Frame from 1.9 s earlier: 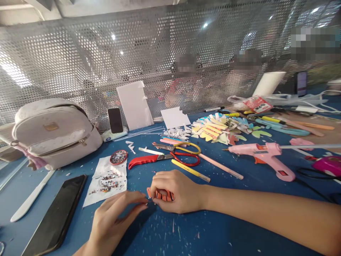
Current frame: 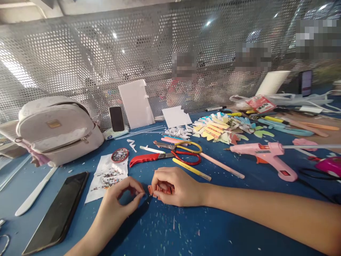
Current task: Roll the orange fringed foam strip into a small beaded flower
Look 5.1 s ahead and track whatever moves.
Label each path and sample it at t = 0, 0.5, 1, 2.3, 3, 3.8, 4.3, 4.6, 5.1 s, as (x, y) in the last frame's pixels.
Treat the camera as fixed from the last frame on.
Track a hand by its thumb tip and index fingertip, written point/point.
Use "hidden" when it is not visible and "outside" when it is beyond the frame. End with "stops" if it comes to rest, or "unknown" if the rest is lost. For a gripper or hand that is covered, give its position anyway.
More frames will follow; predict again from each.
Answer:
left hand: (140, 192)/(141, 196) (141, 193)/(141, 191) (142, 195)/(143, 193) (146, 200)/(148, 196) (142, 197)/(142, 184) (142, 202)/(144, 190) stops

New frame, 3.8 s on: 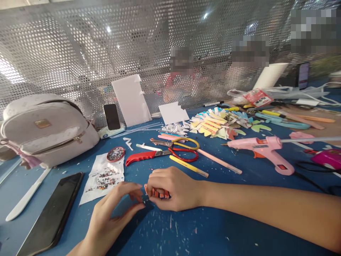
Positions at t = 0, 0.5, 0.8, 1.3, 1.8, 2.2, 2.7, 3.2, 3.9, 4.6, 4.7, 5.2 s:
left hand: (138, 202)/(140, 190) (138, 202)/(140, 191) (138, 202)/(141, 189) (139, 202)/(140, 190) (138, 202)/(139, 185) (139, 203)/(140, 186) (141, 206)/(144, 188) (143, 204)/(147, 190) (142, 191)/(145, 173) (137, 191)/(133, 174) (137, 193)/(134, 176) (136, 195)/(135, 179)
right hand: (152, 198)/(153, 199) (151, 198)/(153, 199) (152, 199)/(153, 199) (152, 198)/(153, 198) (152, 199)/(153, 199) (152, 199)/(153, 199) (153, 199)/(152, 200) (153, 199)/(152, 200) (152, 187)/(152, 187) (152, 194)/(152, 194) stops

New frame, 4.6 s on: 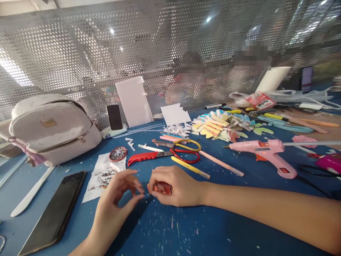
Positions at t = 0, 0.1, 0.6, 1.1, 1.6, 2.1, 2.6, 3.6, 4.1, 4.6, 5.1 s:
left hand: (139, 191)/(136, 174) (139, 193)/(136, 176) (138, 195)/(137, 179) (139, 195)/(139, 179) (144, 196)/(144, 181) (138, 194)/(140, 179) (142, 157)/(150, 141) (122, 220)/(123, 220) (120, 245)/outside (146, 185)/(146, 189) (139, 188)/(139, 188)
right hand: (154, 194)/(154, 194) (154, 194)/(154, 194) (153, 194)/(154, 194) (153, 195)/(154, 195) (153, 196)/(154, 195) (153, 194)/(153, 195) (165, 155)/(158, 156) (150, 176)/(152, 175) (150, 176)/(155, 178) (154, 176)/(158, 178) (155, 186)/(158, 188)

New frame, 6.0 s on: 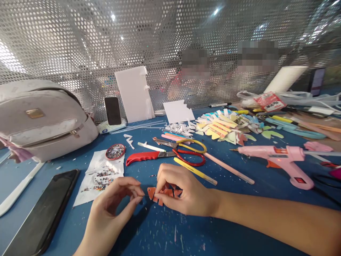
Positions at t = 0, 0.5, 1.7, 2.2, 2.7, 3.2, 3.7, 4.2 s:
left hand: (136, 195)/(138, 187) (137, 195)/(141, 191) (136, 194)/(139, 191) (137, 195)/(139, 194) (137, 195)/(139, 193) (138, 196)/(140, 194) (137, 195)/(139, 194) (141, 199)/(148, 203)

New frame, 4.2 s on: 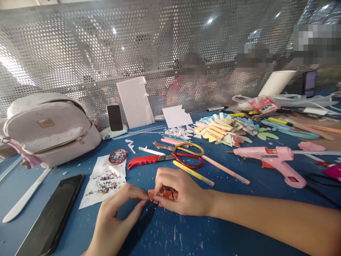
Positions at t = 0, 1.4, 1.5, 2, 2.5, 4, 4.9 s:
left hand: (142, 199)/(148, 203) (140, 190)/(147, 198) (134, 183)/(140, 187) (112, 163)/(118, 160) (110, 172)/(111, 174) (112, 174)/(112, 177) (110, 176)/(113, 178)
right hand: (157, 197)/(160, 199) (157, 168)/(157, 172) stops

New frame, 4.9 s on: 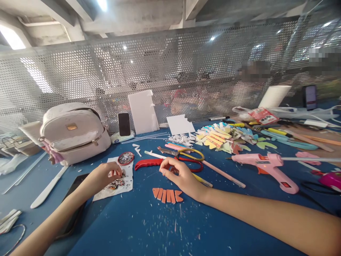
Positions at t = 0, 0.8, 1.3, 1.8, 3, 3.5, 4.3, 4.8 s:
left hand: (119, 175)/(121, 178) (119, 175)/(120, 174) (150, 187)/(148, 190) (147, 184)/(145, 188) (145, 180)/(143, 184) (145, 180)/(141, 185) (146, 182)/(142, 186) (147, 186)/(144, 188)

